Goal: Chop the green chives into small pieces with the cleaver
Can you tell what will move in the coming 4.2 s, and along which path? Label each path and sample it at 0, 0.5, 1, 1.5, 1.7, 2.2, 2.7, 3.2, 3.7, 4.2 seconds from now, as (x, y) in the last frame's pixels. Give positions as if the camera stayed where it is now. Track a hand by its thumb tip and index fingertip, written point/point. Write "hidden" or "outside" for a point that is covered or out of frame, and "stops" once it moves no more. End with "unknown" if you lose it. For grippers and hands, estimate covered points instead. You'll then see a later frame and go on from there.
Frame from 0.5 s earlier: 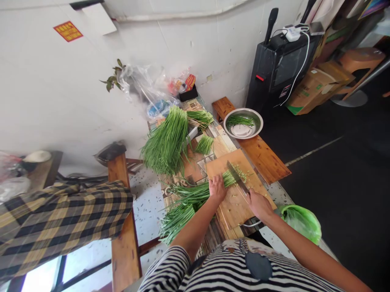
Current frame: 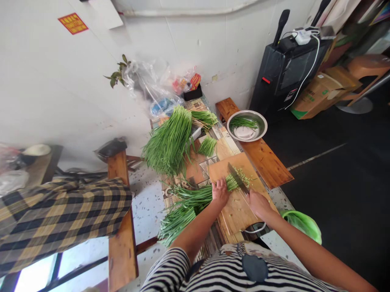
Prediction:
steel cleaver: (238, 179) (249, 168) (241, 175) (228, 186) (228, 186) (226, 179) stops
bunch of green chives: (206, 193) (211, 190) (209, 189) (210, 190) (210, 190) (209, 191) (190, 189) (185, 220) (186, 220) hidden
left hand: (232, 188)/(227, 177) (235, 187)/(228, 174) (231, 188)/(222, 173) (222, 190)/(219, 180) (221, 190)/(220, 180) (220, 186)/(220, 183) (196, 175)/(197, 167) (187, 215)/(190, 209) (193, 215)/(194, 204) (196, 229)/(181, 201)
right hand: (250, 194)/(250, 196) (257, 186)/(259, 187) (251, 195)/(251, 198) (239, 202)/(240, 204) (239, 201)/(239, 203) (235, 195)/(236, 196) stops

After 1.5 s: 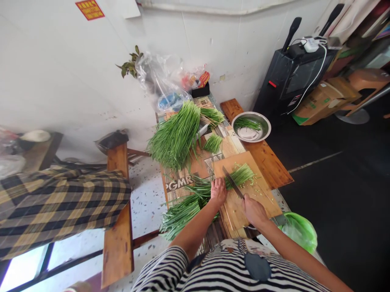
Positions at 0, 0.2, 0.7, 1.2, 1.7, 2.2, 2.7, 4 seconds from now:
steel cleaver: (233, 183) (233, 183) (230, 177) (231, 177) (230, 177) (230, 177) (230, 178) (246, 179)
bunch of green chives: (213, 187) (213, 187) (213, 188) (197, 183) (188, 214) (189, 215) hidden hidden
bundle of cut chive leaves: (181, 217) (181, 217) (181, 217) (181, 217) (181, 217) (181, 217) (188, 220) (179, 218)
left hand: (226, 188)/(223, 178) (225, 187)/(224, 178) (224, 183)/(224, 180) (204, 170)/(205, 162) (190, 210)/(193, 204) (197, 210)/(197, 199) (199, 224)/(186, 196) (186, 213)/(186, 205)
right hand: (244, 199)/(244, 201) (243, 199)/(244, 201) (239, 193)/(240, 194) (240, 190)/(242, 192) (240, 190)/(241, 191) (239, 190)/(241, 191) (239, 190)/(241, 192) (252, 199)/(254, 205)

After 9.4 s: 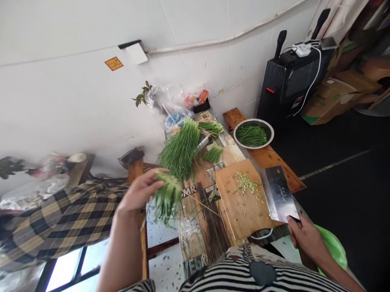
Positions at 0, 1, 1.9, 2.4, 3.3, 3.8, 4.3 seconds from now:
steel cleaver: (281, 195) (243, 190) (239, 185) (256, 179) (233, 197) stops
bunch of green chives: (167, 195) (213, 211) (211, 212) (216, 208) (223, 206) stops
left hand: (177, 185)/(176, 177) (239, 198)/(232, 185) (239, 199)/(232, 186) (239, 199)/(231, 183) (233, 204)/(225, 192) (230, 203)/(226, 193) (229, 203)/(227, 193)
right hand: (286, 216)/(287, 222) (255, 206)/(256, 207) (252, 201)/(254, 202) (266, 197)/(269, 197) (246, 212)/(248, 215) stops

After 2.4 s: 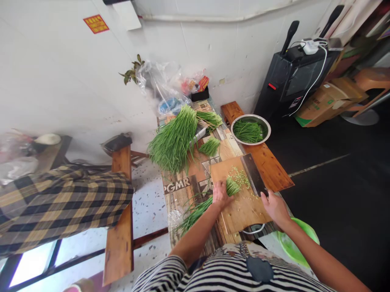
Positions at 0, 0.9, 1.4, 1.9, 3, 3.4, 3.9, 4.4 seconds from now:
steel cleaver: (253, 175) (229, 193) (228, 192) (229, 192) (254, 187) (270, 185) (276, 181) (279, 174)
bunch of green chives: (210, 203) (216, 200) (216, 200) (217, 199) (186, 204) (192, 202) stops
left hand: (234, 195)/(227, 178) (227, 199)/(220, 187) (225, 198)/(221, 188) (223, 198)/(222, 188) (203, 192)/(202, 184) (221, 195)/(212, 177) (239, 191)/(231, 171) unknown
right hand: (262, 194)/(264, 194) (241, 208)/(242, 211) (240, 208)/(242, 210) (240, 208)/(242, 211) (262, 208)/(263, 207) (276, 206)/(276, 208) (283, 200)/(282, 203) (285, 192)/(284, 193)

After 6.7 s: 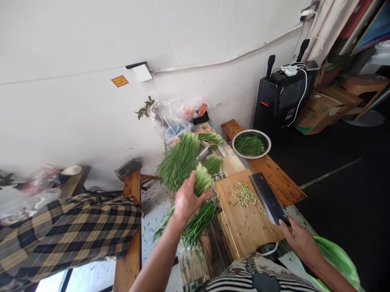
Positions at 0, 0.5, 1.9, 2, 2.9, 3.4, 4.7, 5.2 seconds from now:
steel cleaver: (269, 199) (255, 206) (249, 203) (249, 203) (258, 186) (240, 206) (240, 204) (258, 204)
bunch of green chives: (190, 195) (222, 222) (224, 224) (224, 223) (231, 209) (228, 211) (202, 222) (197, 221)
left hand: (204, 192)/(194, 173) (243, 216)/(235, 200) (243, 215)/(235, 201) (243, 215)/(235, 200) (251, 199)/(243, 186) (238, 215)/(229, 201) (212, 220)/(217, 213) (211, 208)/(206, 199)
right hand: (280, 220)/(281, 223) (268, 227)/(270, 231) (263, 220)/(266, 223) (263, 220)/(266, 223) (269, 207)/(272, 210) (253, 225)/(255, 228) (251, 222)/(253, 222) (269, 227)/(271, 227)

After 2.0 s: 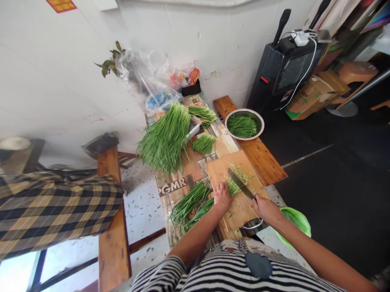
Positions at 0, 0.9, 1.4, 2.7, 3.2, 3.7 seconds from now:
steel cleaver: (241, 184) (254, 169) (232, 188) (231, 185) (250, 186) (265, 180)
bunch of green chives: (213, 202) (222, 189) (218, 191) (192, 202) (186, 201) (189, 200)
left hand: (234, 195)/(227, 181) (243, 180)/(236, 168) (228, 195)/(220, 182) (204, 201)/(208, 195) (201, 188)/(196, 180) unknown
right hand: (254, 200)/(256, 202) (264, 189)/(265, 192) (245, 205)/(246, 208) (242, 201)/(243, 201) (259, 206)/(260, 206) (272, 202)/(273, 205)

